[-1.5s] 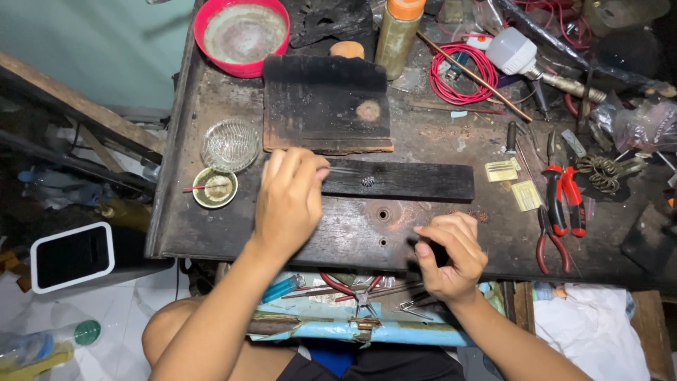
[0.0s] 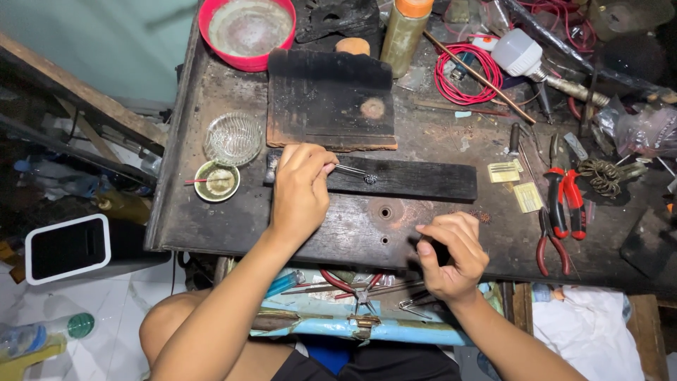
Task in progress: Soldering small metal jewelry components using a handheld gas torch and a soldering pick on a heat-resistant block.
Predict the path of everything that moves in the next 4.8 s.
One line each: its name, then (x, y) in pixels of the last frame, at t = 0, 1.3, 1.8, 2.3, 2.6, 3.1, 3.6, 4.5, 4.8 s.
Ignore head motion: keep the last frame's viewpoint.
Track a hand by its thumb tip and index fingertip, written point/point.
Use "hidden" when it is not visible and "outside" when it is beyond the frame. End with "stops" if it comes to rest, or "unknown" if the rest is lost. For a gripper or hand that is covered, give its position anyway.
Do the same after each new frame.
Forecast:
metal tweezers: (341, 167) (342, 166) (306, 198) (300, 234) (308, 238) (311, 237) (311, 236) (320, 251) (315, 253)
left hand: (329, 161)/(335, 167) (331, 162)/(338, 165) (302, 205)/(306, 199) (309, 234)/(309, 229) (319, 234)/(314, 233) (322, 233)/(319, 234) (322, 231)/(318, 232) (334, 247)/(329, 248) (329, 247)/(323, 249)

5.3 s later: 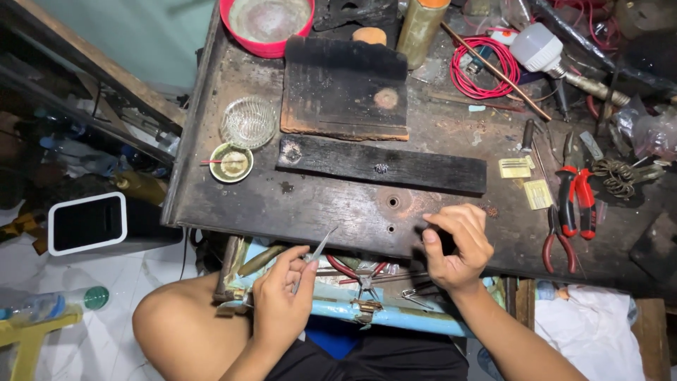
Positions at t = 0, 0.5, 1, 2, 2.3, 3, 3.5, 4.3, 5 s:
metal tweezers: (316, 253) (349, 241) (351, 235) (321, 220) (314, 227) (321, 226) (325, 228) (326, 226) (324, 212)
left hand: (313, 265)/(309, 251) (350, 251)/(360, 267) (350, 249)/(362, 268) (328, 216)/(328, 219) (329, 223)/(330, 218) (332, 228)/(332, 221) (336, 227)/(339, 226) (337, 227)/(339, 224) (336, 210)/(337, 209)
right hand: (429, 230)/(425, 222) (429, 231)/(425, 223) (430, 231)/(426, 223) (424, 229)/(423, 219) (424, 228)/(423, 220) (424, 229)/(423, 219) (424, 229)/(423, 219) (424, 229)/(423, 219) (414, 239)/(415, 231)

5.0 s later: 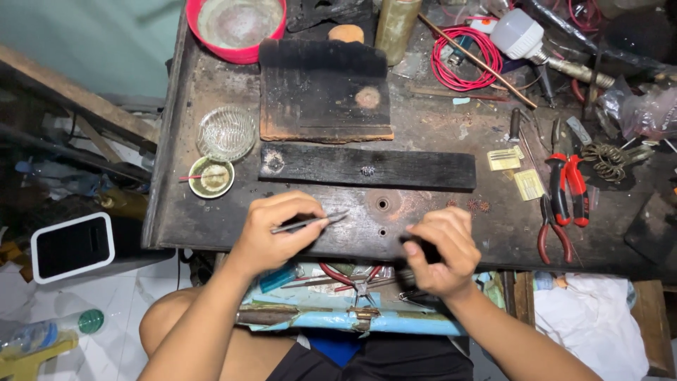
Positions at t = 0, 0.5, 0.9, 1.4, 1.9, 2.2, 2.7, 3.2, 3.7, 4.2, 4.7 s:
metal tweezers: (311, 222) (331, 178) stops
left hand: (324, 219)/(324, 219) (347, 175)/(342, 174) stops
right hand: (407, 243)/(407, 234) (330, 246)/(350, 200) (326, 244)/(347, 193) stops

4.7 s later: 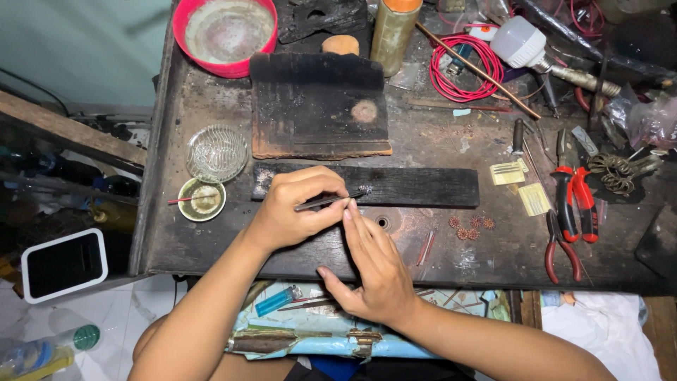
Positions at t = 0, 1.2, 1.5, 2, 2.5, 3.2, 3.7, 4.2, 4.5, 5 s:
metal tweezers: (330, 201) (333, 275) (363, 248) (367, 252) stops
gas torch with bent nozzle: hidden hidden hidden hidden hidden hidden hidden hidden (1, 238) (243, 323)
left hand: (348, 199)/(343, 197) (347, 254)/(346, 254) (370, 251)/(370, 253) (386, 328)/(387, 292) (362, 354)/(362, 352) outside (93, 206)/(93, 190) (120, 179)/(125, 181) (33, 276)/(45, 271) (280, 352)/(278, 334)
right hand: (320, 267)/(346, 215) (337, 297)/(344, 282) (344, 327)/(351, 315) (392, 325)/(395, 315) (441, 320)/(418, 299) (446, 323)/(422, 304) (438, 312)/(418, 298) (431, 308)/(408, 295) (411, 309)/(401, 289) outside/(282, 322)

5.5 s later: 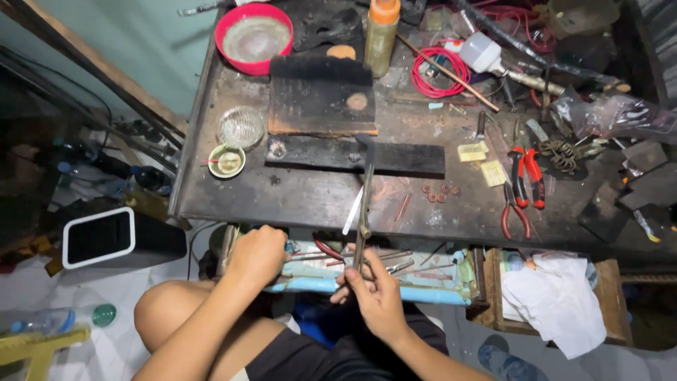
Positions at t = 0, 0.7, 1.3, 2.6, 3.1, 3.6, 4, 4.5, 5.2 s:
metal tweezers: (352, 211) (352, 211) (352, 211) (360, 206) (400, 205) (417, 151) (391, 160) (384, 173) (382, 173)
gas torch with bent nozzle: (363, 233) (374, 252) (360, 254) (319, 241) stops
blue lighter: (311, 226) (356, 203) (316, 249) (277, 262) stops
left hand: (287, 256)/(275, 250) (355, 170)/(363, 210) (326, 243)/(310, 254) (316, 255)/(314, 246) stops
right hand: (348, 271)/(346, 247) (356, 300)/(385, 259) (341, 300)/(373, 254) (354, 230)/(361, 235) (402, 242)/(406, 213) (416, 173)/(419, 149) (408, 175)/(405, 166) (400, 181)/(398, 175) (397, 180)/(395, 176)

